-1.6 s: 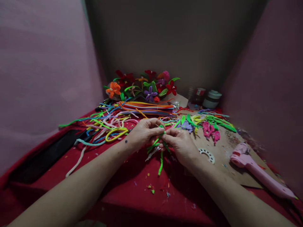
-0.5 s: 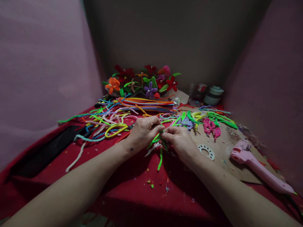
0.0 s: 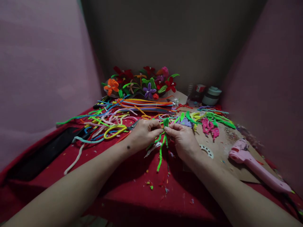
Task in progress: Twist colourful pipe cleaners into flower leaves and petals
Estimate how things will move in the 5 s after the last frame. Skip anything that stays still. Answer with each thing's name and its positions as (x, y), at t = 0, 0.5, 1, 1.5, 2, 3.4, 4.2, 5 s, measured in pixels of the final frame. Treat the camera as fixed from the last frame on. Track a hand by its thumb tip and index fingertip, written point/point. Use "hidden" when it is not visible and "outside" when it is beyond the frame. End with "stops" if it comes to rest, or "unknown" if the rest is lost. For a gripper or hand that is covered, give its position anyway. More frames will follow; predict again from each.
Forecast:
green pipe-cleaner leaf: (166, 124) (165, 125) (163, 129) (161, 131) (167, 123) (169, 123) (170, 122) (174, 124)
left hand: (163, 132)/(159, 137) (164, 123)/(162, 126) (161, 128)/(162, 131) (161, 126)/(162, 130) (165, 128)/(160, 133) (166, 128)/(163, 135) (168, 129)/(165, 136) (171, 131)/(168, 138)
right hand: (163, 128)/(167, 131) (164, 128)/(167, 132) (161, 133)/(166, 136) (161, 135)/(164, 139) (165, 127)/(168, 129) (166, 128)/(172, 132) (166, 127)/(171, 129) (168, 124)/(173, 128)

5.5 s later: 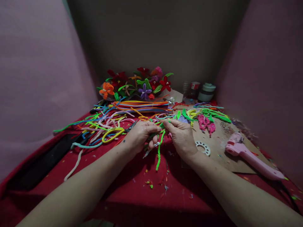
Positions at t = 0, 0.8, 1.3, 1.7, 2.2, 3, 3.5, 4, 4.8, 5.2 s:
green pipe-cleaner leaf: (163, 125) (165, 125) (164, 121) (164, 123) (167, 122) (165, 120) (162, 123) (158, 124) (152, 117) (152, 117)
left hand: (161, 129)/(158, 134) (161, 133)/(159, 138) (160, 128)/(158, 133) (161, 129)/(157, 137) (163, 128)/(159, 135) (162, 129)/(160, 131) (162, 127)/(161, 126) (162, 129)/(159, 132) (155, 119)/(150, 122) (159, 124)/(155, 127)
right hand: (164, 121)/(165, 131) (160, 126)/(159, 124) (161, 123)/(161, 119) (163, 124)/(162, 125) (162, 124)/(163, 126) (161, 126)/(163, 129) (159, 133)/(160, 132) (156, 132)/(162, 138) (154, 136)/(158, 139) (156, 135)/(157, 137)

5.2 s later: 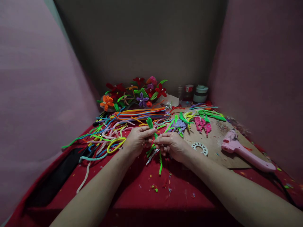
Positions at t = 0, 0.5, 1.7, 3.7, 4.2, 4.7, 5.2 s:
green pipe-cleaner leaf: (151, 125) (153, 128) (160, 133) (174, 121) stops
left hand: (157, 131)/(154, 134) (159, 133)/(150, 139) (162, 141)/(154, 147) unknown
right hand: (156, 142)/(157, 144) (158, 142)/(160, 147) (163, 126)/(164, 133) (160, 131)/(160, 141) (159, 133)/(164, 145) (158, 134)/(161, 144) (159, 135)/(160, 144)

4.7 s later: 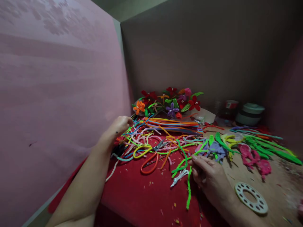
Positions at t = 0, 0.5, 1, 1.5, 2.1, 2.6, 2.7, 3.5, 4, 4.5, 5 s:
blue pipe cleaner: (129, 131) (129, 131) (129, 131) (129, 131) (129, 131) (121, 130) (119, 129) (103, 113) (182, 145) (192, 159) (183, 159)
left hand: (130, 125)/(134, 126) (125, 135)/(126, 135) (119, 129)/(117, 129) (127, 126)/(128, 126) (128, 146)/(125, 151) (126, 130)/(123, 133) (125, 126)/(123, 128) (96, 100)/(95, 104) (155, 129)/(153, 133) (170, 150)/(170, 150) (148, 138)/(147, 140)
right hand: (192, 155)/(192, 168) (192, 156)/(192, 167) (191, 157)/(192, 167) (191, 157)/(192, 167) (192, 156)/(192, 165) (191, 156)/(192, 166) (192, 157)/(192, 167) (192, 157)/(193, 168) (186, 165)/(174, 163) (200, 151)/(197, 154) (199, 149)/(197, 154)

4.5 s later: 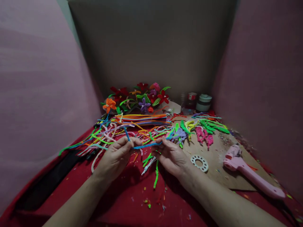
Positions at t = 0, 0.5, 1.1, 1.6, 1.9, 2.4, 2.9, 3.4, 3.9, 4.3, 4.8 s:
blue pipe cleaner: (147, 146) (138, 147) (120, 136) (84, 126) (93, 133) stops
orange pipe cleaner: (143, 130) (143, 130) (143, 130) (143, 130) (143, 130) (143, 130) (143, 130) (143, 130) (143, 130) (145, 130) (143, 115)
left hand: (134, 143)/(135, 143) (114, 136)/(111, 138) (99, 129)/(100, 130) (74, 129)/(70, 128) unknown
right hand: (162, 139)/(160, 141) (162, 137)/(160, 142) (161, 139)/(157, 139) (158, 143)/(155, 146) (158, 144)/(154, 147) (147, 158)/(148, 170) (142, 171)/(148, 187) (141, 170)/(147, 184) (142, 169)/(147, 180) stops

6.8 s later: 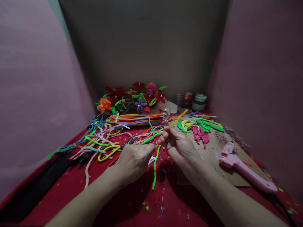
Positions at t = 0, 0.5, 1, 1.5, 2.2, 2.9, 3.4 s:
orange pipe cleaner: (168, 131) (164, 142) (162, 138) (155, 161) (152, 172) (148, 174) (148, 174)
bent green pipe cleaner: (153, 132) (153, 132) (153, 132) (153, 132) (156, 129) (151, 142) (152, 144)
left hand: (147, 151)/(149, 154) (145, 146)/(137, 153) (135, 134)/(133, 142) (146, 140)/(146, 143) (141, 137)/(143, 139) (143, 136)/(144, 134) (146, 134)/(147, 135)
right hand: (170, 124)/(169, 128) (178, 121)/(175, 123) (178, 121)/(177, 122) (164, 134)/(163, 135) (155, 143)/(153, 132) (159, 135)/(156, 135) (151, 144)/(152, 154)

